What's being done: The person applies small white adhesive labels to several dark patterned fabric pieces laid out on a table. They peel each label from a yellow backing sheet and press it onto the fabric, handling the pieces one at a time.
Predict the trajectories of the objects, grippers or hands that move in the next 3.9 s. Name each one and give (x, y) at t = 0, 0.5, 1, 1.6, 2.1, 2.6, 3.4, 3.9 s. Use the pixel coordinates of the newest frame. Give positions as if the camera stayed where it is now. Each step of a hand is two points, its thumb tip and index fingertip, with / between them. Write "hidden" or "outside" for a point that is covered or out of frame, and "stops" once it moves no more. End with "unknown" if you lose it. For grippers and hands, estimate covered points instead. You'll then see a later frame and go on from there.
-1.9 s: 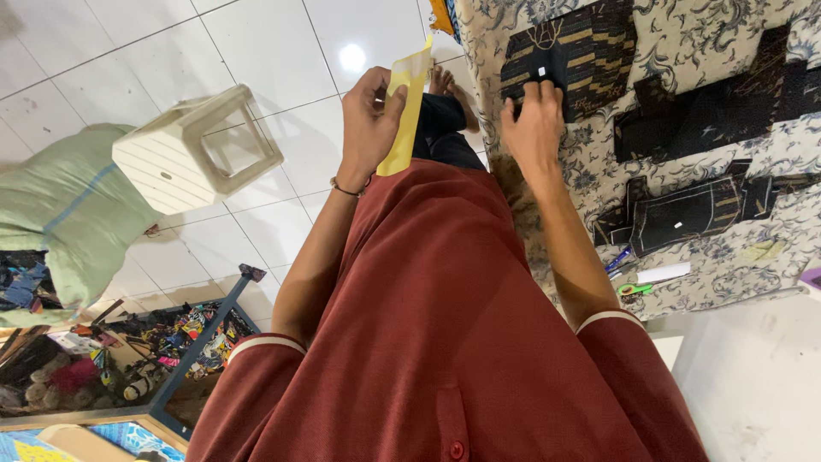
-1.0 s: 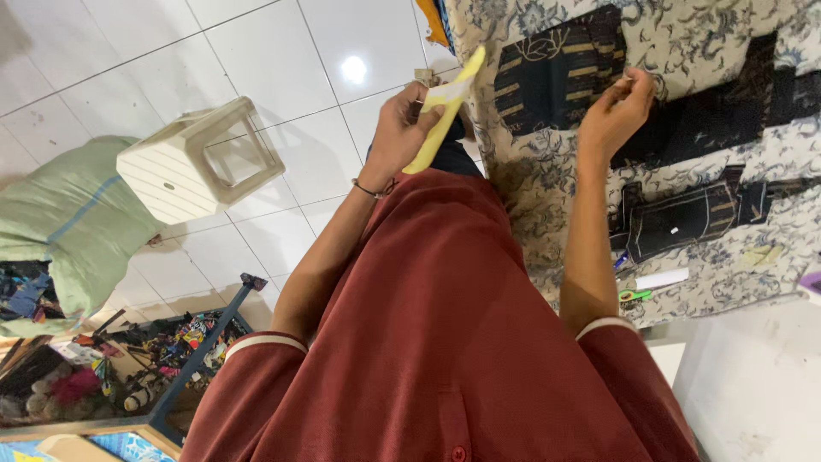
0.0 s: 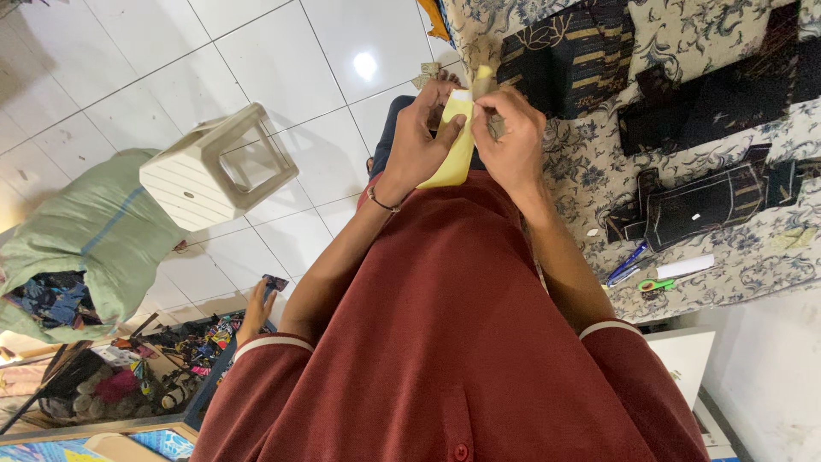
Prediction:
yellow label backing sheet: (454, 144) (429, 113) (421, 109) (496, 3) outside outside outside outside
dark fabric piece with gold stripes and leaf: (567, 59) (567, 59) (567, 59) (567, 59) (585, 48) (587, 47) (589, 39) (586, 38)
small white label: (476, 105) (556, 66) (543, 62) (543, 62) (543, 62) (543, 62) (543, 62) hidden
left hand: (463, 117)/(458, 93) (424, 88)/(417, 76) (418, 82)/(410, 68) outside (456, 2)/(446, 3) outside (545, 46)/(526, 34) (555, 37)/(537, 28)
right hand: (477, 108)/(482, 104) (562, 78)/(561, 77) (512, 118)/(519, 108) (626, 63)/(636, 52) (626, 40)/(642, 32) (625, 35)/(646, 31) (622, 27)/(642, 28) (608, 37)/(615, 41)

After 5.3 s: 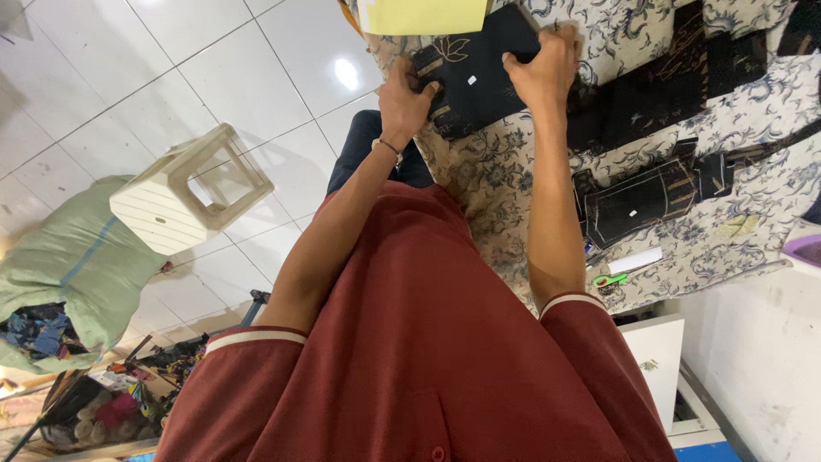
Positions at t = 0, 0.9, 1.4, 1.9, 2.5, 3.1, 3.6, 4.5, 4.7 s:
yellow label backing sheet: (423, 12) (423, 12) (463, 10) (511, 64) (548, 91) (530, 166) (516, 159) (509, 155) (513, 149)
dark fabric piece with gold stripes and leaf: (477, 72) (529, 119) (551, 170) (636, 123) (641, 133) stops
blue pen: (589, 249) (589, 249) (589, 249) (589, 249) (589, 249) (589, 249) (589, 249) (589, 249) (588, 285)
small white label: (471, 80) (529, 120) (564, 184) (664, 131) (679, 149) (698, 171) stops
left hand: (436, 86)/(414, 69) (441, 61)/(421, 68) (443, 48)/(435, 46) (481, 85)/(480, 79) (535, 74)/(542, 71) (523, 139)/(529, 136) (512, 138)/(529, 120) (513, 135)/(535, 115) (514, 129)/(537, 103)
right hand: (507, 52)/(538, 38) (561, 142)/(567, 123) (595, 195)/(606, 171) (716, 107)/(743, 79) (688, 112)/(726, 99) (553, 180)/(548, 165) (560, 252)/(566, 247) (583, 300)/(588, 304) (598, 310)/(601, 312)

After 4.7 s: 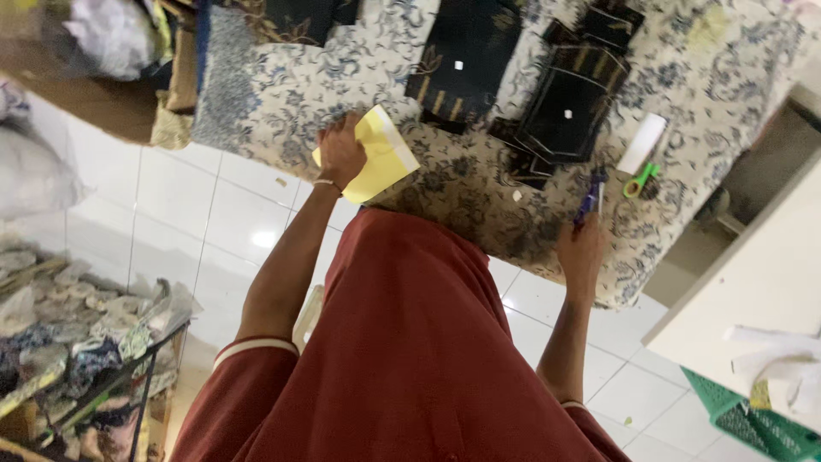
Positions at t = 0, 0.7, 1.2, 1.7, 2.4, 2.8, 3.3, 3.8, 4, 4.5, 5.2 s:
yellow label backing sheet: (375, 155) (369, 139) (360, 135) (392, 189) (727, 31) (695, 50) (683, 58) stops
blue pen: (586, 201) (468, 180) (474, 197) (445, 159) (759, 117) (731, 65) (721, 65) stops
left hand: (357, 144)/(355, 115) (353, 129)/(340, 107) (341, 129)/(321, 113) (373, 189)/(376, 171) (392, 169)/(378, 143) (391, 168)/(378, 144) (369, 166)/(355, 148) (326, 149)/(318, 140) (311, 137)/(301, 118) (342, 131)/(339, 116) (343, 151)/(332, 135)
right hand: (569, 221)/(578, 221) (450, 176)/(454, 175) (460, 189)/(465, 171) (429, 179)/(438, 160) (728, 64)/(740, 59) (711, 79)/(737, 80) (724, 65)/(749, 68) (572, 73)/(593, 57) (486, 91)/(523, 74) (503, 92)/(544, 98) outside

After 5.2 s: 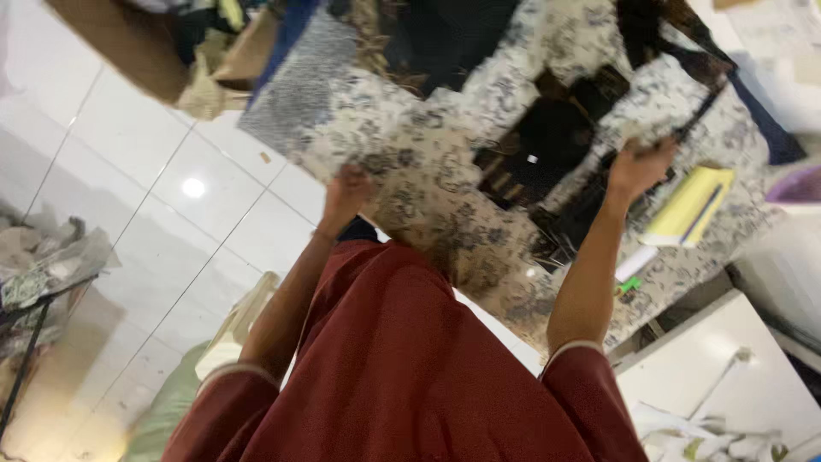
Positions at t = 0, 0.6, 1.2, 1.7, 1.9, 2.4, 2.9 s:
long dark fabric strip: (699, 113) (722, 93) (730, 128) (802, 123) (777, 125) (661, 71) (530, 138)
left hand: (371, 186)/(363, 167) (391, 206)/(385, 193) (398, 200)/(392, 186) (396, 195)/(391, 185) (389, 197)/(385, 187) (378, 191)/(371, 180) (217, 158)/(211, 155)
right hand: (634, 133)/(664, 133) (682, 116)/(697, 122) (747, 119)/(768, 114) outside outside (674, 52)/(716, 43) (326, 203)/(331, 193)

